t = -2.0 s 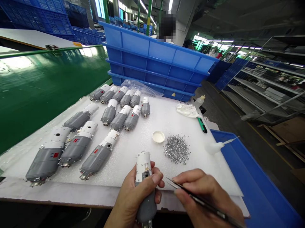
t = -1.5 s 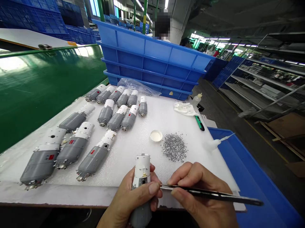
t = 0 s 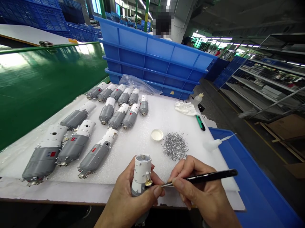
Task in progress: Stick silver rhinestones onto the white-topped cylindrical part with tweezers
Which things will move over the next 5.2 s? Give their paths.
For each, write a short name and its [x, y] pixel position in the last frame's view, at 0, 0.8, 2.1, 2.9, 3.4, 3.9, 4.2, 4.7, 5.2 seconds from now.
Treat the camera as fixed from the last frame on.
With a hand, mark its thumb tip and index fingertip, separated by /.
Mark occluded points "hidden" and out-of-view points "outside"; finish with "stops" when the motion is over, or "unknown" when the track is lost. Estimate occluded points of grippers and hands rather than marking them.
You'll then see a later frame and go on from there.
white-topped gray cylindrical part: [142, 185] [141, 187] [141, 189] [141, 183] [140, 179] [139, 179] [138, 179] [139, 178] [140, 177]
black tweezers: [200, 179] [200, 179] [174, 130] [203, 194] [190, 198] [190, 198] [190, 199] [199, 200] [198, 176]
left hand: [168, 182]/[154, 172] [164, 179]/[155, 174] [145, 167]/[152, 174] [147, 170]/[148, 175] [146, 169]/[143, 174] [145, 171]/[142, 171] [146, 172]/[138, 170] [146, 172]/[138, 171] [147, 172]/[139, 175]
right hand: [173, 179]/[180, 186] [173, 177]/[180, 185] [159, 132]/[165, 137] [166, 168]/[171, 185] [163, 171]/[166, 189] [163, 173]/[166, 191] [162, 174]/[166, 192] [162, 174]/[167, 193] [161, 167]/[170, 183]

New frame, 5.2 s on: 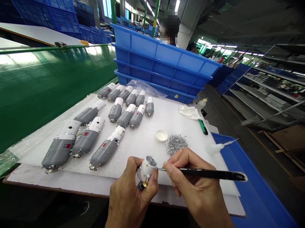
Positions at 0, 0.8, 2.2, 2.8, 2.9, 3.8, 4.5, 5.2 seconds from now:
white-topped gray cylindrical part: [146, 172] [147, 172] [148, 195] [150, 196] [150, 197] [152, 199] [146, 185] [145, 185]
black tweezers: [203, 173] [203, 182] [213, 180] [213, 194] [204, 191] [185, 199] [188, 147] [187, 147]
left hand: [153, 169]/[145, 171] [154, 163]/[147, 171] [151, 162]/[165, 182] [152, 163]/[165, 198] [153, 164]/[167, 203] [156, 166]/[166, 201] [154, 158]/[159, 177] [161, 164]/[157, 167]
right hand: [168, 163]/[175, 178] [171, 166]/[175, 178] [182, 168]/[186, 175] [176, 174]/[183, 181] [172, 177]/[178, 181] [171, 184]/[170, 190] [170, 143]/[172, 147] [170, 143]/[172, 147]

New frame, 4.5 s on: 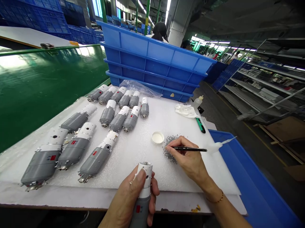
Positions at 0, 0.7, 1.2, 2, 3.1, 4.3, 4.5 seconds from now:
white-topped gray cylindrical part: [142, 196] [140, 195] [143, 195] [138, 195] [139, 197] [145, 194] [146, 191]
black tweezers: [186, 149] [184, 149] [192, 197] [201, 183] [188, 148] [210, 186] [209, 196]
left hand: [148, 166]/[156, 185] [157, 171]/[154, 173] [155, 165]/[156, 171] [154, 170]/[148, 166] [144, 167]/[152, 175] [156, 173]/[155, 176] [154, 172]/[154, 174]
right hand: [166, 146]/[169, 150] [167, 146]/[169, 150] [168, 183]/[170, 188] [168, 177]/[175, 186] [165, 145]/[171, 154] [174, 165]/[179, 180] [174, 172]/[179, 186]

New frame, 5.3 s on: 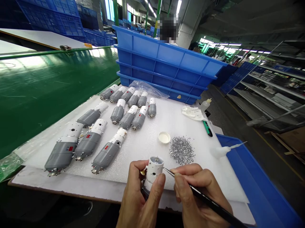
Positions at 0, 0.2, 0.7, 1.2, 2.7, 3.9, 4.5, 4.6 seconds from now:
white-topped gray cylindrical part: [152, 179] [153, 179] [153, 179] [149, 177] [154, 197] [151, 192] [155, 192] [156, 192]
black tweezers: [204, 198] [204, 198] [205, 200] [200, 200] [220, 185] [205, 182] [214, 202] [206, 207]
left hand: [162, 169]/[154, 170] [161, 169]/[153, 170] [159, 171]/[152, 168] [155, 170]/[149, 166] [156, 164]/[173, 183] [165, 170]/[161, 171] [168, 169]/[166, 171] [168, 170]/[167, 171]
right hand: [178, 175]/[183, 190] [177, 175]/[182, 190] [177, 174]/[183, 189] [174, 174]/[178, 190] [190, 168]/[194, 175] [184, 166]/[187, 171] [187, 181]/[192, 188] [187, 190]/[192, 199]

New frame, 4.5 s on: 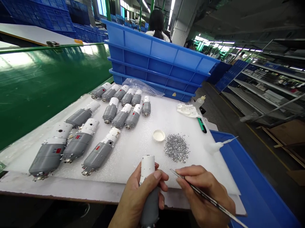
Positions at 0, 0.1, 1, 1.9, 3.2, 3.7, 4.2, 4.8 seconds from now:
white-topped gray cylindrical part: [149, 191] [150, 191] [147, 192] [146, 189] [146, 189] [145, 190] [145, 190] [142, 190]
black tweezers: [206, 197] [198, 203] [194, 204] [193, 201] [205, 194] [197, 173] [177, 130] [183, 126]
left hand: [161, 167]/[160, 169] [161, 169]/[161, 169] [158, 170]/[156, 167] [158, 167]/[155, 163] [159, 164]/[153, 163] [151, 162]/[157, 167] [149, 165]/[155, 174] [151, 166]/[155, 175]
right hand: [181, 178]/[185, 185] [180, 187]/[184, 196] [176, 188]/[181, 198] [169, 184]/[176, 196] [170, 178]/[176, 188] [175, 169]/[180, 177] [162, 133]/[169, 137] [162, 129]/[168, 135]

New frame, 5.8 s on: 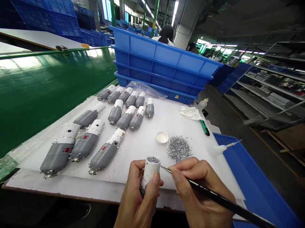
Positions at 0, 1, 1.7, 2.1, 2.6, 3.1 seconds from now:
white-topped gray cylindrical part: [150, 182] [150, 181] [150, 179] [150, 179] [148, 177] [147, 175]
black tweezers: [213, 196] [208, 179] [207, 196] [207, 196] [204, 200] [194, 201]
left hand: [158, 167]/[156, 174] [157, 167]/[157, 175] [158, 168]/[155, 171] [156, 170]/[154, 171] [153, 173]/[147, 167] [153, 170]/[148, 168]
right hand: [175, 168]/[182, 186] [180, 165]/[187, 179] [176, 169]/[180, 185] [176, 168]/[181, 185] [172, 172]/[177, 191] [171, 174]/[174, 194]

